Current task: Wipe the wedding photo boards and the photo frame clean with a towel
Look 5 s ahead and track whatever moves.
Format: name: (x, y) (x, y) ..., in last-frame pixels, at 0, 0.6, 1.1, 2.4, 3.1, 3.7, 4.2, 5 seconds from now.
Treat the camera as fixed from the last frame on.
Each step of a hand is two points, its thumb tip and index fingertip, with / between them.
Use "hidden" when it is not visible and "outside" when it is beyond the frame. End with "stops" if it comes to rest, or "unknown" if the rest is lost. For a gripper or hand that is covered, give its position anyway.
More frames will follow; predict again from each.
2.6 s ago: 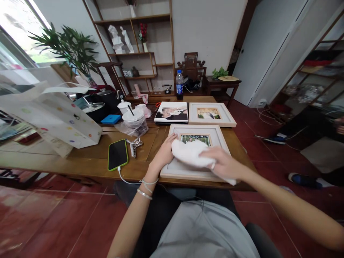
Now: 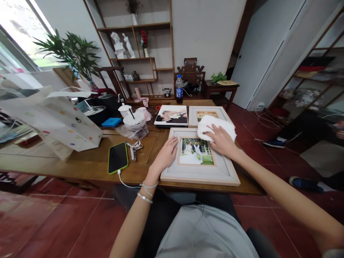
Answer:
white towel: (216, 129) (221, 168) (214, 129) (210, 128) (206, 158) (200, 153) (203, 158) (188, 129)
right hand: (215, 142)/(204, 134) (220, 184)/(207, 177) (210, 137)/(201, 129) (205, 138)/(196, 132) (211, 176)/(192, 167) (205, 166)/(186, 166) (220, 165)/(203, 165) (187, 138)/(180, 141)

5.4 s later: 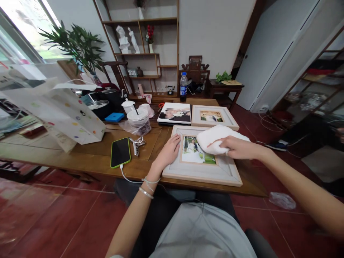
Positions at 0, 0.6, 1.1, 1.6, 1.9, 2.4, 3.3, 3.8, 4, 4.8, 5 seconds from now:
white towel: (219, 140) (246, 131) (228, 154) (219, 147) (218, 130) (219, 165) (216, 140) (221, 163) (218, 142) (216, 169) (214, 151)
right hand: (225, 152)/(225, 156) (245, 141)/(250, 146) (228, 171)/(215, 165) (215, 161)/(205, 153) (214, 142)/(205, 136) (228, 183)/(209, 180) (215, 153)/(204, 149) (226, 185)/(207, 175) (220, 155)/(206, 150) (226, 189)/(208, 188) (217, 167)/(203, 159)

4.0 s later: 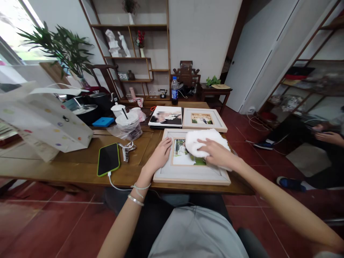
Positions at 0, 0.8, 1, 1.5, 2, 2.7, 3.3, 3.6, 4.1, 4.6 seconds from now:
white towel: (206, 143) (204, 171) (203, 152) (198, 136) (200, 163) (190, 140) (204, 145) (185, 165) (228, 162) (209, 161)
right hand: (209, 156)/(196, 152) (214, 189)/(197, 189) (206, 168)/(193, 161) (198, 149)/(187, 146) (210, 179)/(194, 176) (188, 150)/(179, 149) (215, 159)/(200, 156) (181, 182)/(177, 183) (226, 177)/(218, 182) (208, 179)/(200, 182)

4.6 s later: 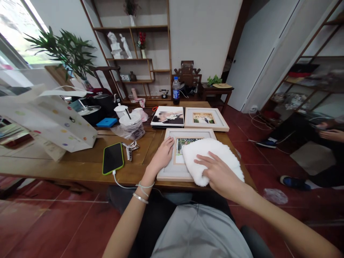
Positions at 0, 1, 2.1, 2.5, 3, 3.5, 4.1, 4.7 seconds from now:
white towel: (212, 160) (222, 149) (220, 157) (217, 149) (206, 131) (211, 162) (205, 130) (209, 161)
right hand: (211, 176)/(203, 180) (237, 162)/(233, 170) (215, 169)/(207, 166) (212, 160)/(205, 155) (206, 141)/(197, 136) (218, 179)/(203, 173) (202, 138)/(194, 132) (215, 176)/(199, 174)

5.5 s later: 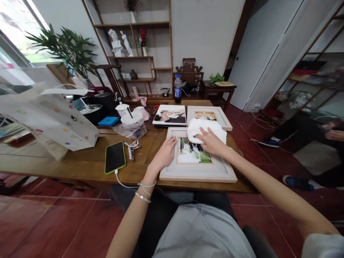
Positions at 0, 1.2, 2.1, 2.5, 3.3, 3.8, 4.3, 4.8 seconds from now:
white towel: (206, 131) (201, 134) (201, 155) (191, 120) (222, 139) (217, 134) (213, 131) (217, 165)
right hand: (205, 143)/(194, 137) (201, 147)/(190, 144) (210, 169)/(193, 167) (196, 132)/(184, 132) (223, 148)/(211, 149) (235, 144)/(222, 143) (214, 143)/(204, 139) (219, 182)/(204, 175)

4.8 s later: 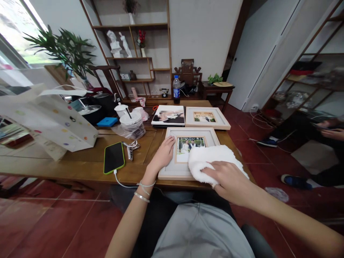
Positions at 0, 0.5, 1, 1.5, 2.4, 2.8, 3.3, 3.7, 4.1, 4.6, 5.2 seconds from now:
white towel: (215, 163) (208, 129) (210, 155) (206, 147) (207, 170) (203, 148) (200, 140) (197, 170) (202, 142) (195, 140) (194, 166)
right hand: (216, 181)/(202, 173) (206, 139)/(198, 133) (211, 169)/(197, 165) (206, 163)/(194, 155) (212, 188)/(198, 187) (199, 163)/(191, 156) (199, 151)/(189, 145) (201, 190)/(188, 181) (204, 154)/(191, 145) (194, 151)/(182, 150) (205, 180)/(187, 177)

